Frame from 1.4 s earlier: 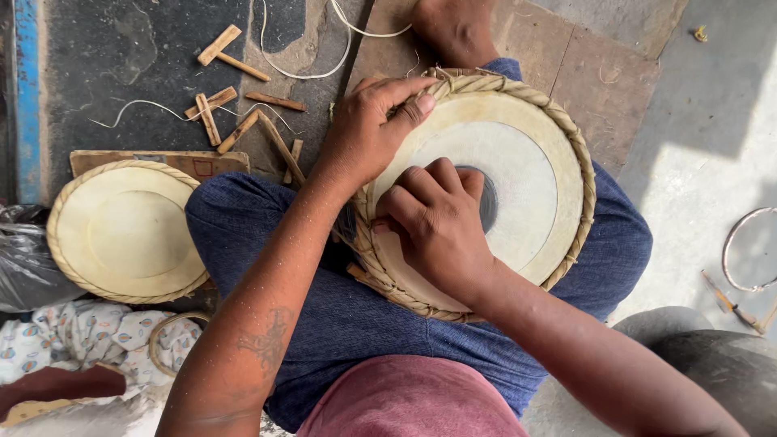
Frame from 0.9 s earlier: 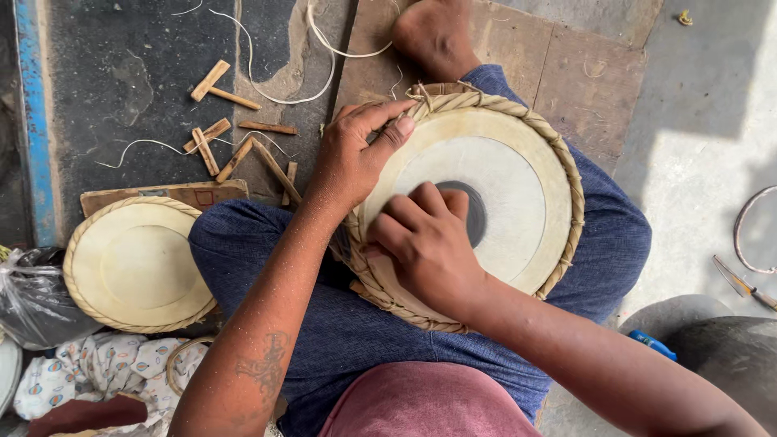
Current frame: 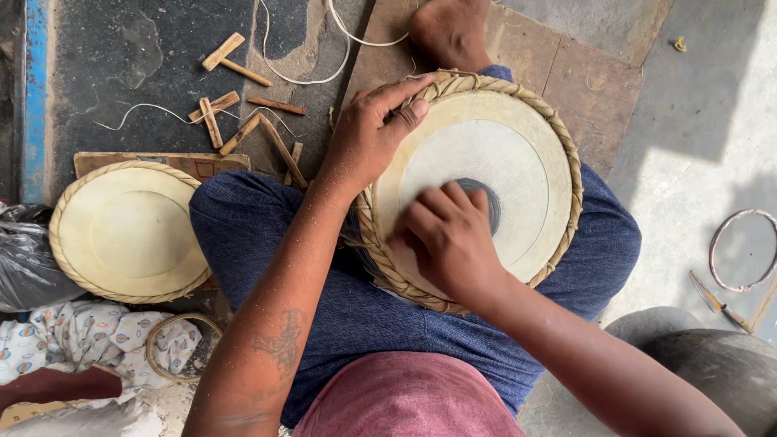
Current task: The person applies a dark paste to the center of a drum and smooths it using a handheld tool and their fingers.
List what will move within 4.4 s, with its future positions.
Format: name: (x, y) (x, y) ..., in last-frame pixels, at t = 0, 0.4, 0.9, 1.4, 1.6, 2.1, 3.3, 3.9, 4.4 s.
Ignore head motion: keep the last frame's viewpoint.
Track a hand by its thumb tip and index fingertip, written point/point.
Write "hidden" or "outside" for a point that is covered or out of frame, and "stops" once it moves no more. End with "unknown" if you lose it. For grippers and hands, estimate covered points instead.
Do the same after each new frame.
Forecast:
tabla drum with black center: (471, 192) (478, 189) (483, 198) (481, 188) (473, 187) (475, 182) (487, 178) (490, 177) (482, 184)
small piece of brown sandpaper: (402, 245) (407, 263) (400, 196) (415, 244) (408, 225) (417, 270) (434, 271) (424, 181) (409, 203)
left hand: (429, 104)/(431, 74) (437, 108)/(433, 86) (431, 120)/(425, 94) (443, 104)/(439, 74) (437, 107)/(434, 78) (427, 99)/(419, 79) (452, 100)/(449, 72) (425, 100)/(416, 74) (445, 87)/(443, 68)
right hand: (394, 238)/(405, 229) (399, 252)/(409, 243) (403, 199)/(417, 189) (404, 236)/(417, 230) (407, 231)/(417, 222) (398, 249)/(410, 243) (418, 262)/(430, 252) (427, 173)/(433, 166) (409, 209)/(418, 200)

